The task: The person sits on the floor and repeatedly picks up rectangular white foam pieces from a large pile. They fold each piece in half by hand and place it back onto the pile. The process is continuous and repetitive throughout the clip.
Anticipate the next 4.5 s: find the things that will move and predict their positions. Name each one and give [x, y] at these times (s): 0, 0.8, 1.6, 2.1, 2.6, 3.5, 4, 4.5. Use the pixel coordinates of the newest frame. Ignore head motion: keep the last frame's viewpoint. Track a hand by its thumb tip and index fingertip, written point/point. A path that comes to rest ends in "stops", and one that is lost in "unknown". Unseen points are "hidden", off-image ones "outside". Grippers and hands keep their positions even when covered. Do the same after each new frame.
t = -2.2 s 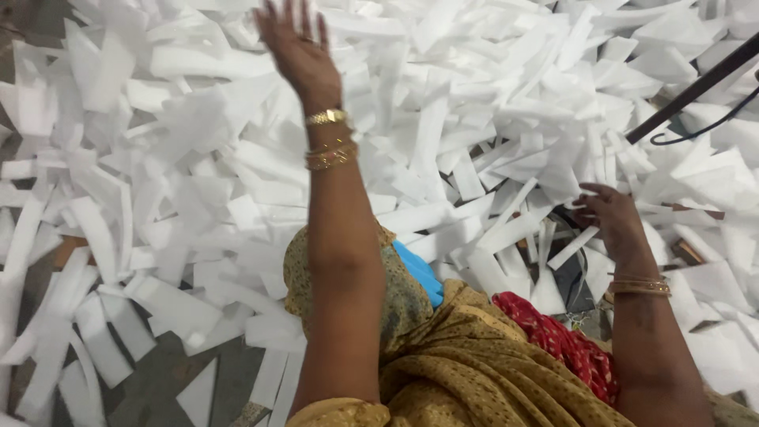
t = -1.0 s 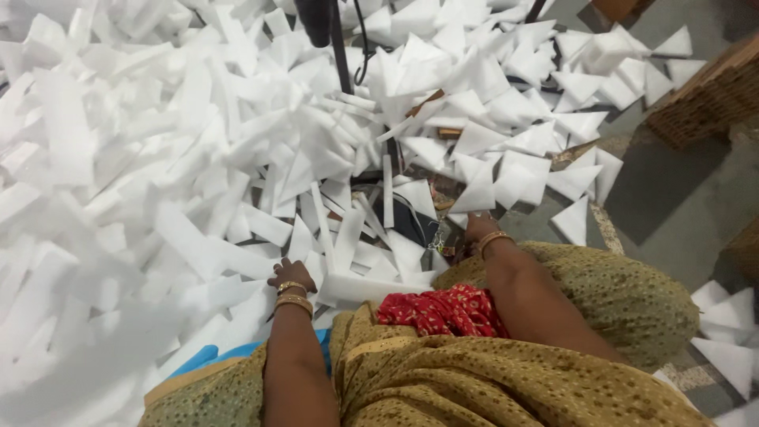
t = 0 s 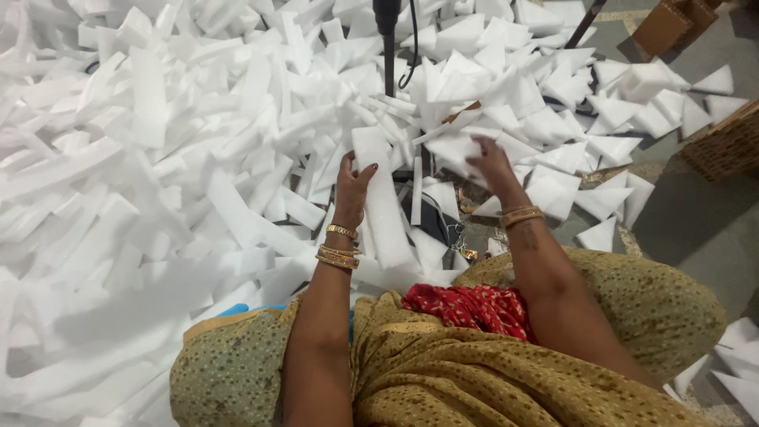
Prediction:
long white foam strip: [382, 199] [400, 206] [385, 194] [384, 189] [397, 128] [392, 190] [346, 179] [320, 200]
white foam triangle: [457, 152] [400, 132] [400, 164] [400, 156] [417, 94] [408, 153] [376, 190] [365, 213]
left hand: [374, 165]/[364, 149] [392, 163]/[371, 130] [373, 150]/[360, 122] [368, 143]/[363, 119] [372, 64]/[390, 55] [369, 141]/[365, 114] [331, 159]/[342, 143] [315, 183]/[302, 168]
right hand: [464, 160]/[471, 135] [418, 128]/[432, 100] [408, 155]/[395, 125] [410, 153]/[399, 127] [418, 79]/[406, 60] [408, 143]/[396, 117] [388, 184]/[385, 182] [405, 168]/[403, 156]

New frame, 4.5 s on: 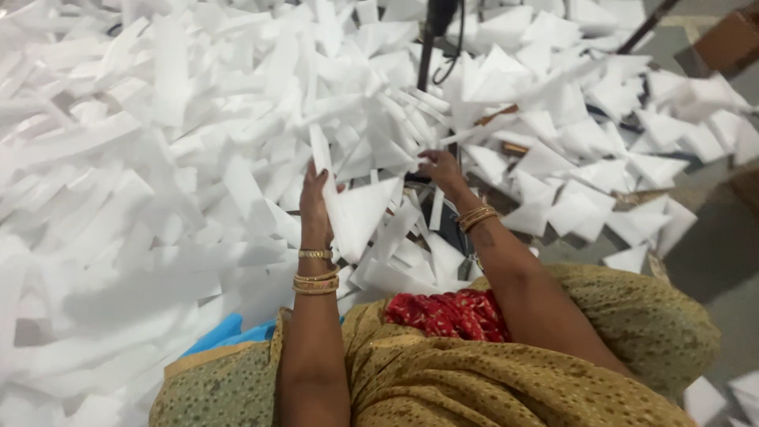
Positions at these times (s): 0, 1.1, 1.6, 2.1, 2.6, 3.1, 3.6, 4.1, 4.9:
long white foam strip: [328, 190] [367, 199] [378, 178] [393, 186] [399, 184] [406, 130] [414, 188] [361, 201] hidden
white foam triangle: [365, 211] [393, 193] [406, 208] [421, 215] [427, 215] [438, 156] [443, 209] [380, 223] hidden
white foam triangle: hidden [387, 137] [423, 152] [425, 155] [430, 155] [440, 92] [445, 146] [391, 162] hidden
left hand: [324, 173]/[313, 156] [359, 153]/[345, 131] [373, 157]/[367, 130] [390, 161]/[387, 135] [396, 159]/[395, 134] [397, 82]/[409, 61] [409, 150]/[406, 125] [354, 141]/[341, 113] [241, 179]/[202, 180]
right hand: [420, 166]/[420, 154] [403, 129]/[399, 116] [421, 133]/[419, 109] [418, 141]/[413, 120] [426, 140]/[422, 121] [437, 66]/[430, 46] [436, 126]/[430, 106] [428, 128]/[419, 124] [525, 206]/[527, 205]

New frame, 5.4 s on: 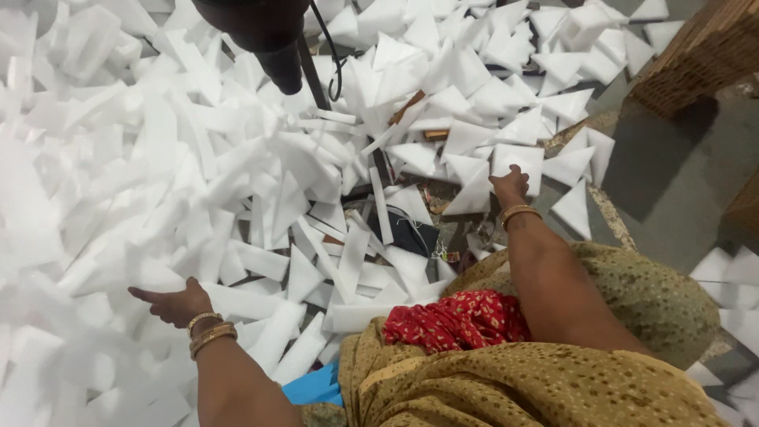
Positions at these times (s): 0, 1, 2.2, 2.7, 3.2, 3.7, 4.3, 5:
white foam triangle: [409, 204] [409, 204] [409, 204] [409, 204] [409, 204] [409, 204] [409, 204] [398, 189]
long white foam strip: hidden [317, 192] [335, 208] [337, 208] [337, 197] [322, 147] [345, 207] [316, 216]
white foam triangle: [472, 195] [381, 146] [346, 163] [347, 163] [347, 150] [332, 92] [346, 144] [343, 214]
left hand: [195, 282]/[125, 289] [310, 186]/[303, 176] [323, 189]/[298, 158] [329, 192]/[301, 160] [319, 177]/[302, 145] [279, 106]/[292, 83] [319, 174]/[301, 137] [322, 209]/[302, 191]
right hand: [487, 176]/[512, 163] [394, 132]/[399, 111] [353, 158]/[337, 130] [356, 156]/[341, 130] [356, 143]/[340, 119] [331, 78]/[317, 56] [354, 133]/[333, 106] [359, 205]/[348, 200]

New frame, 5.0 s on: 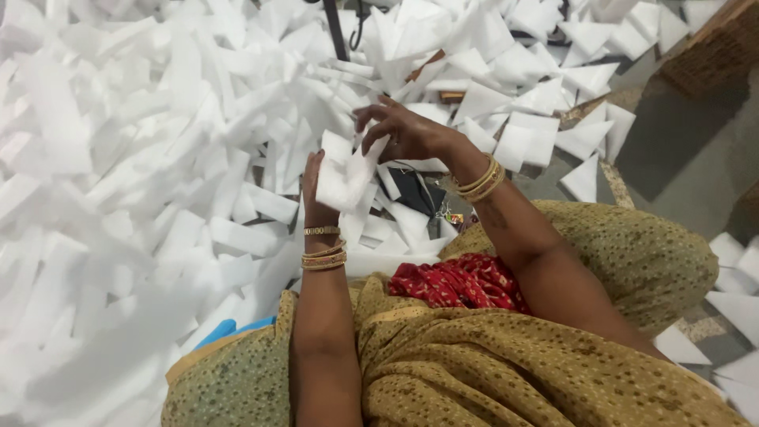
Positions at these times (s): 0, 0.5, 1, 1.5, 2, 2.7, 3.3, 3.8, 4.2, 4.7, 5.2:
white foam triangle: [413, 156] [412, 154] [407, 154] [404, 102] [364, 116] [406, 136] [402, 132] [385, 88] [383, 66] [395, 110] [380, 120]
long white foam strip: [334, 172] [330, 183] [337, 187] [340, 184] [372, 168] [386, 176] [386, 174] [361, 132] [363, 124] [376, 163] [367, 174]
white foam triangle: [362, 172] [364, 200] [371, 208] [374, 205] [407, 177] [428, 195] [426, 188] [405, 151] [406, 137] [413, 172] [404, 180]
left hand: [341, 165]/[323, 145] [329, 167]/[326, 151] [337, 172]/[332, 155] [338, 165]/[333, 150] [354, 137]/[330, 106] [384, 162]/[363, 126] [384, 161]/[363, 127] [344, 99]/[344, 74] [340, 74]/[335, 46] [361, 138]/[345, 102] [353, 144]/[335, 109]
right hand: [379, 164]/[369, 157] [427, 166]/[423, 158] [417, 173]/[415, 158] [419, 115]/[424, 88] [405, 152]/[394, 130] [425, 140]/[407, 105] [423, 135]/[403, 103] [406, 81]/[388, 62] [403, 58]/[385, 33] [409, 107]/[384, 75] [393, 116]/[370, 86]

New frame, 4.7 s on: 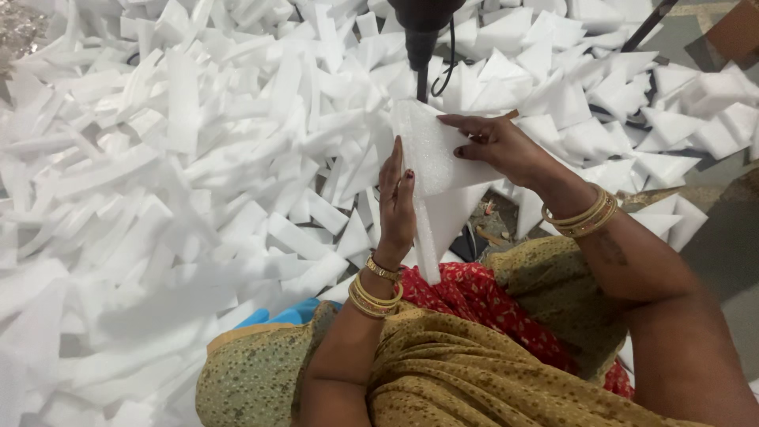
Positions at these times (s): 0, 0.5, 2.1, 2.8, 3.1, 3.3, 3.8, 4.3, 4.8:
white foam triangle: [445, 154] [430, 161] hidden hidden hidden hidden hidden hidden hidden
small brown cardboard piece: [527, 154] [527, 154] [527, 154] [527, 154] [527, 154] [527, 154] [525, 164] [442, 224] [442, 224]
left hand: [409, 174]/[400, 140] [400, 178]/[390, 145] [260, 228]/[234, 217] unknown
right hand: [458, 153]/[440, 121] [442, 159]/[425, 128] [589, 158]/[592, 145] [618, 215]/[650, 214] [587, 181]/[617, 180] [540, 199]/[559, 186] [509, 225]/[513, 206] [549, 150]/[586, 139] [468, 204]/[478, 183]

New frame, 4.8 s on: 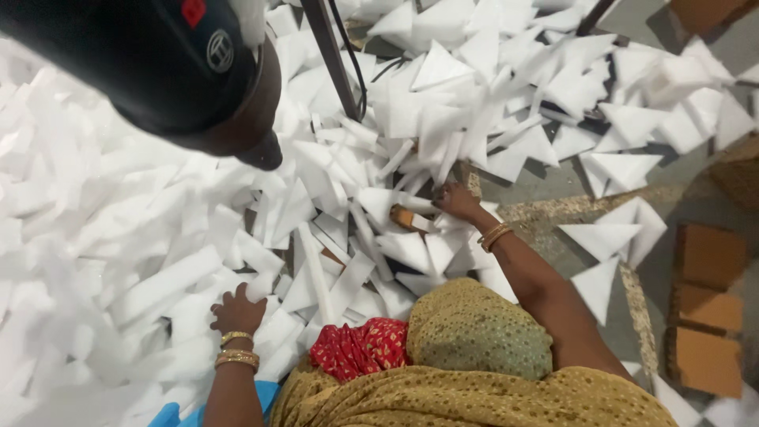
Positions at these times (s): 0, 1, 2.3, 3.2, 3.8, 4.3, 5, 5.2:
long white foam strip: hidden hidden [336, 197] [361, 245] [349, 236] [346, 234] [354, 234] [356, 227]
white foam triangle: hidden hidden [416, 188] [345, 190] [371, 198] [371, 205] [373, 199] [372, 192]
left hand: [267, 302]/[244, 285] [325, 310]/[306, 300] [344, 204]/[334, 195] [320, 195]/[318, 170] [327, 189]/[335, 168] [327, 189]/[326, 166] [340, 189]/[332, 161] [336, 181]/[331, 156]
right hand: [432, 204]/[441, 180] [436, 96]/[442, 70] [411, 209]/[417, 184] [370, 220]/[360, 190] [379, 206]/[373, 186] [379, 199]/[372, 187] [380, 197]/[366, 170] [380, 186]/[364, 161]

